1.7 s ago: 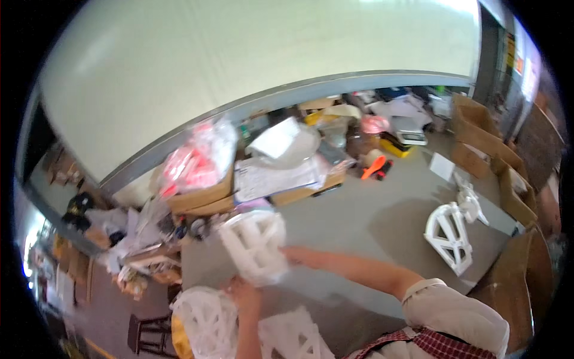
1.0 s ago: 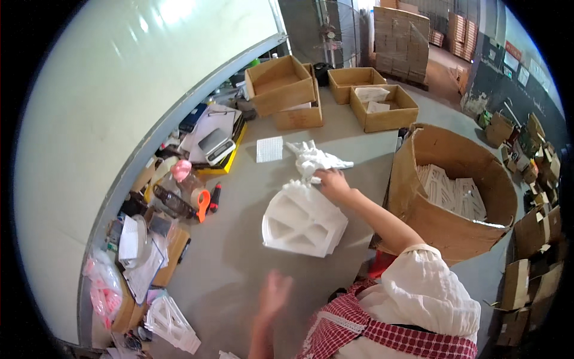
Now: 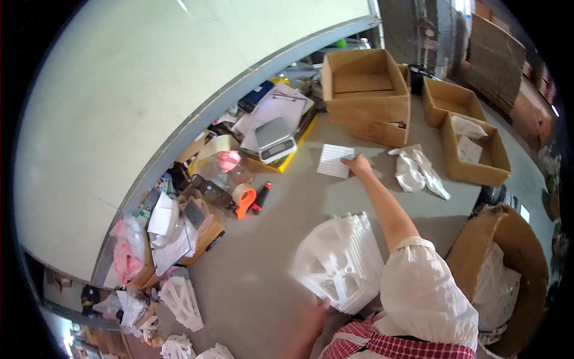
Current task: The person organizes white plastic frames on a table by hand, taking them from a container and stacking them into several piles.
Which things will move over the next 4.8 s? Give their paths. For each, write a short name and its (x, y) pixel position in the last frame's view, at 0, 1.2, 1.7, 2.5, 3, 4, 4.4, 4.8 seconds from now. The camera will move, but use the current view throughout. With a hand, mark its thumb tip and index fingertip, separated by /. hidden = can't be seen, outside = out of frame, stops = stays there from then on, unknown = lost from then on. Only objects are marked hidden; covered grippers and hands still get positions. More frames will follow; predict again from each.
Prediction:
stack of white plastic frames: (339, 263) (340, 262) (326, 206) (327, 177) stops
white sticker sheet: (335, 161) (287, 142) stops
bundle of white plastic frames: (216, 354) (216, 354) (216, 354) (216, 354) (216, 354) outside (241, 353) (276, 314)
left hand: (325, 300)/(318, 293) (328, 292)/(322, 280) (325, 227)/(324, 219) (309, 288)/(320, 277) outside outside (232, 356)/(225, 350) (267, 314)/(253, 307)
right hand: (344, 161)/(354, 161) (376, 246)/(377, 245) (350, 193)/(346, 183) (422, 253)/(393, 262) outside unknown

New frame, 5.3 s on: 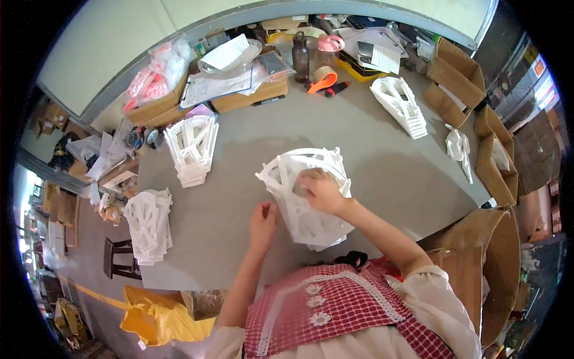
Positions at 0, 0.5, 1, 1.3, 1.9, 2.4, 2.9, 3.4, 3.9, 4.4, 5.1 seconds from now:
bundle of white plastic frames: (308, 196) (303, 197) (307, 198) (308, 198) (332, 183) stops
bundle of white plastic frames: (149, 223) (149, 223) (149, 223) (149, 223) (149, 223) (149, 223) (151, 223) (177, 229) (224, 237) (256, 225) (255, 226)
left hand: (276, 207)/(274, 206) (274, 210)/(272, 213) (281, 209)/(279, 202) (256, 201)/(254, 203) (127, 274)/(130, 272) (168, 305)/(169, 303) (138, 238)/(131, 239) (168, 239)/(162, 238) (223, 255)/(218, 255) (234, 252)/(219, 243) (215, 248)/(221, 246)
right hand: (306, 189)/(300, 184) (302, 201)/(299, 195) (296, 200)/(289, 188) (296, 200)/(290, 186) (304, 196)/(295, 186) (315, 191)/(304, 181) (289, 225)/(277, 201) (287, 226)/(275, 209) (237, 238)/(236, 224) (278, 226)/(269, 197) (275, 232)/(282, 199)

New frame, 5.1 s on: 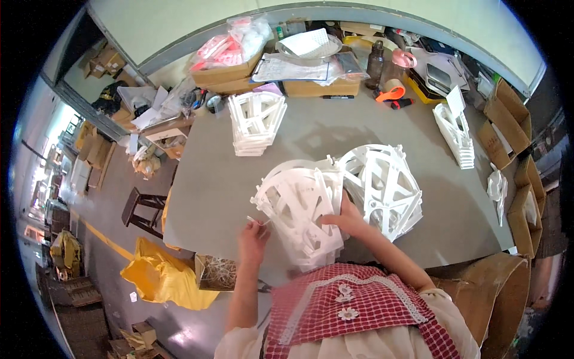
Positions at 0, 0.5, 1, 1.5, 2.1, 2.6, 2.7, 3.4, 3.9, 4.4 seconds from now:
bundle of white plastic frames: (301, 210) (302, 208) (294, 210) (292, 213) (300, 209) (302, 209) (305, 210) (301, 212) (307, 194) (387, 183)
thin white tie strip: (256, 222) (259, 229) (264, 237) (268, 245) (235, 242) (195, 238) (186, 242) hidden hidden hidden
left hand: (254, 221)/(259, 221) (277, 229)/(278, 225) (269, 251)/(273, 249) (263, 257)/(259, 255) (283, 233)/(283, 231) (142, 230)/(149, 224) (137, 234)/(144, 228) (191, 263)/(184, 260) (283, 220)/(283, 209) (357, 196)/(364, 197)
right hand: (321, 220)/(334, 191) (321, 219)/(336, 186) (321, 223)/(339, 190) (313, 226)/(328, 198) (318, 224)/(338, 197) (320, 220)/(344, 193) (321, 219)/(346, 191) (323, 223)/(345, 190) (334, 204)/(353, 182) (414, 193)/(416, 188)

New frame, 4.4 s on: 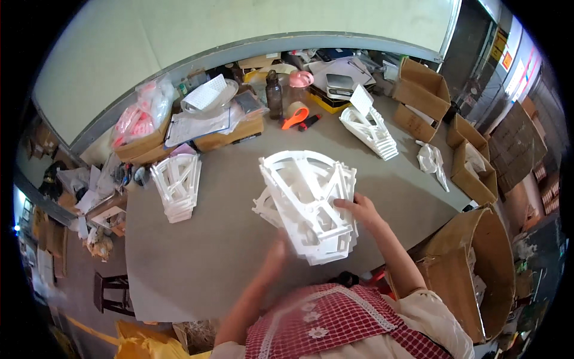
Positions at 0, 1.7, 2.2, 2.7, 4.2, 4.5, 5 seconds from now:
bundle of white plastic frames: (311, 205) (286, 226) stops
white fan-shaped plastic frame: hidden (211, 224) (207, 262) stops
white fan-shaped plastic frame: hidden (286, 207) (277, 207) (308, 208) (358, 203) (366, 194) (369, 198)
left hand: (282, 229)/(293, 226) (198, 245)/(200, 233) (197, 279)/(188, 273) (259, 245)/(252, 235) (266, 251)/(257, 240) (253, 247)/(243, 234) (259, 247)/(248, 238)
right hand: (339, 204)/(342, 198) (279, 242)/(283, 240) (247, 232)/(249, 216) (276, 216)/(277, 202) (362, 204)/(365, 201) (377, 190)/(377, 192) (383, 194)/(386, 192)

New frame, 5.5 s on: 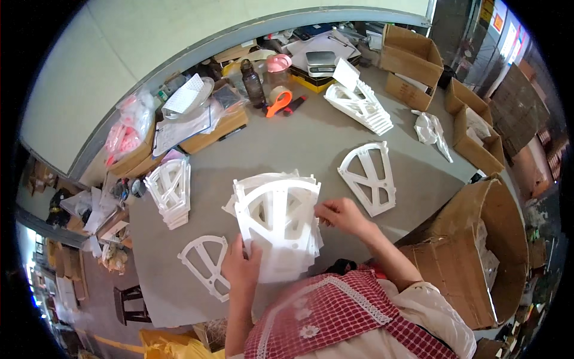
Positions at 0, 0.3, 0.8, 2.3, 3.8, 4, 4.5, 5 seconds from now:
white fan-shaped plastic frame: (278, 222) (264, 218) (305, 208) (210, 265) hidden hidden hidden hidden
white fan-shaped plastic frame: hidden hidden hidden (279, 208) (209, 265) stops
white fan-shaped plastic frame: hidden hidden hidden hidden (275, 216) (274, 219) (288, 197) (361, 166)
left hand: (253, 245)/(242, 234) (231, 240)/(226, 224) (270, 244)/(268, 228) (213, 281)/(204, 277) (211, 284)/(208, 286) (240, 257)/(235, 258) (276, 254)/(269, 240) (261, 242)/(250, 229)
right hand: (322, 209)/(322, 210) (317, 225)/(307, 210) (319, 239)/(302, 221) (314, 202)/(318, 184) (318, 198)/(315, 190) (303, 208)/(298, 201) (286, 222)/(287, 207) (382, 162)/(382, 161)

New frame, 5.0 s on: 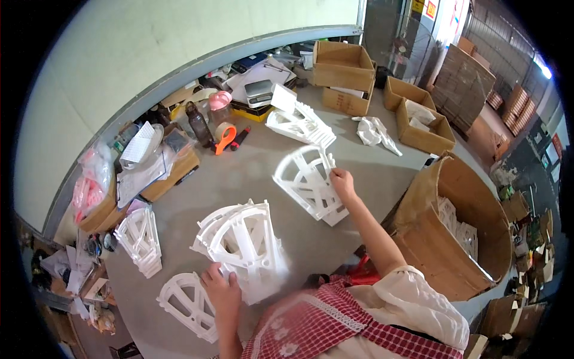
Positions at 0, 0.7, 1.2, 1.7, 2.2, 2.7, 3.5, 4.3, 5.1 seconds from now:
white fan-shaped plastic frame: (242, 246) (236, 253) (240, 230) (314, 188) (322, 187) stops
white fan-shaped plastic frame: hidden hidden hidden (246, 247) (250, 249) (244, 233) (190, 308) hidden hidden
white fan-shaped plastic frame: hidden hidden hidden hidden hidden hidden (243, 240) (186, 291) (187, 304)
left hand: (232, 274)/(219, 264) (213, 275)/(209, 268) (236, 271)/(233, 261) (236, 275)/(219, 269) (236, 270)/(228, 270) (248, 264)/(251, 259) (234, 263)/(229, 265) (175, 302)/(177, 300) (202, 294)/(194, 288)
right hand: (329, 174)/(329, 174) (303, 207)/(301, 205) (282, 229)/(279, 219) (338, 185)/(335, 179) (281, 231)/(279, 220) (283, 253)/(259, 242) (239, 260)/(233, 255) (295, 219)/(287, 215) (229, 264)/(233, 249)

